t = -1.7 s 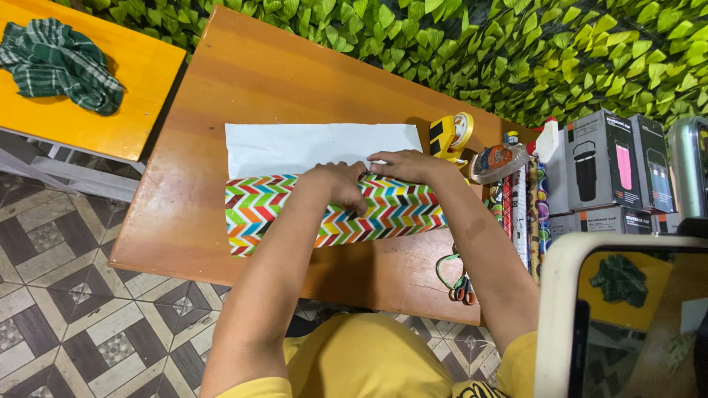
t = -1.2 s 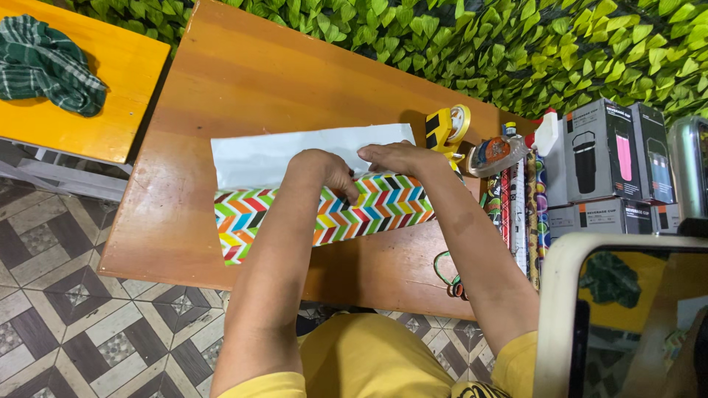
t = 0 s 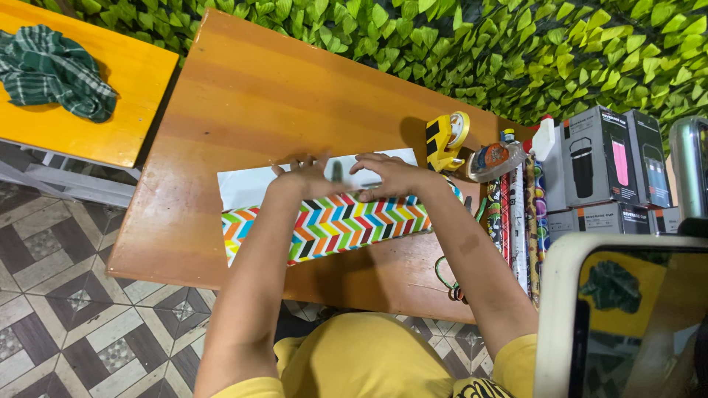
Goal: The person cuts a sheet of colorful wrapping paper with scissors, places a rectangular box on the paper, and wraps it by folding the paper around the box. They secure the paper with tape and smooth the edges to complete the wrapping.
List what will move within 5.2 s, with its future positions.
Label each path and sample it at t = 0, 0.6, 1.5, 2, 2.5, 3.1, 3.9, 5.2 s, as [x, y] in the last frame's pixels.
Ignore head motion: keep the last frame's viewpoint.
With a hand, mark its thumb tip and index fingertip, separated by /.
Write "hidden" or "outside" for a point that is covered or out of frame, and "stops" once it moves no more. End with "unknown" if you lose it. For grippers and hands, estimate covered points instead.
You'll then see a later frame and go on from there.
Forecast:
left hand: [346, 192]/[326, 148] [305, 175]/[315, 174] [320, 200]/[314, 203] [332, 261]/[320, 192] [331, 255]/[325, 195] [362, 253]/[362, 202] [376, 258]/[381, 200] [383, 252]/[383, 210]
right hand: [360, 204]/[352, 174] [359, 211]/[352, 146] [359, 201]/[359, 185] [362, 203]/[361, 188] [363, 252]/[371, 199] [366, 253]/[371, 208] [384, 255]/[395, 206] [382, 251]/[395, 208]

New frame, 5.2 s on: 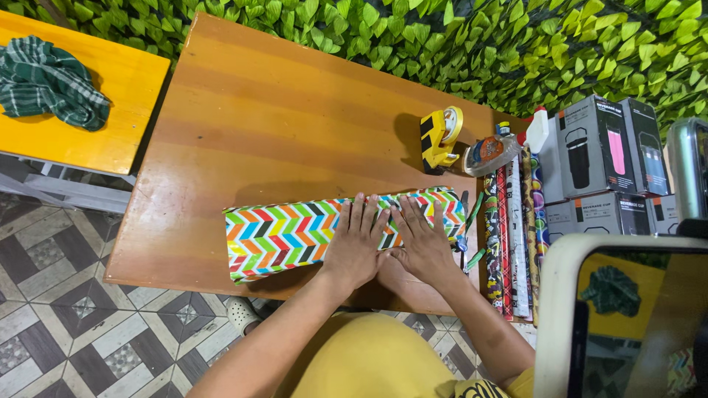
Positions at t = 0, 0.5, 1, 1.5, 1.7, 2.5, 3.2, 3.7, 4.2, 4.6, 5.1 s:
colorful chevron wrapping paper around a box: [341, 230] [339, 231] [337, 221] [325, 213] [323, 214] stops
left hand: [385, 252]/[384, 209] [378, 203]/[379, 197] [379, 189]/[376, 187] [371, 173]/[367, 173] [369, 172]/[367, 175] [371, 177]/[368, 179] stops
right hand: [384, 251]/[396, 207] [384, 253]/[398, 209] [383, 244]/[393, 199] [372, 232]/[378, 190] [374, 234]/[377, 193] [372, 234]/[396, 183] [456, 168]/[457, 154] [450, 129]/[445, 137] [455, 147]/[454, 153] [452, 144]/[446, 151] [443, 145]/[439, 150]

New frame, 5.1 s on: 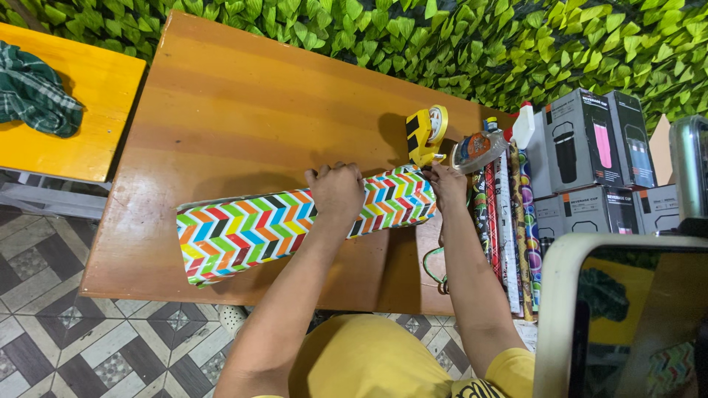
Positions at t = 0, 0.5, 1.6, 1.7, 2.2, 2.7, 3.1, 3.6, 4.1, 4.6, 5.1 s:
left hand: [356, 180]/[354, 184] [353, 181]/[352, 177] [358, 184]/[357, 178] [359, 184]/[358, 177] [366, 185]/[367, 181] stops
right hand: [430, 145]/[426, 151] [443, 171]/[437, 170] [380, 179]/[377, 183] [381, 180]/[379, 185] [383, 183]/[381, 188] [385, 187]/[384, 195] [402, 194]/[402, 186] [401, 200]/[385, 180] [400, 213]/[389, 192] [382, 219]/[386, 196] [385, 212]/[383, 183]

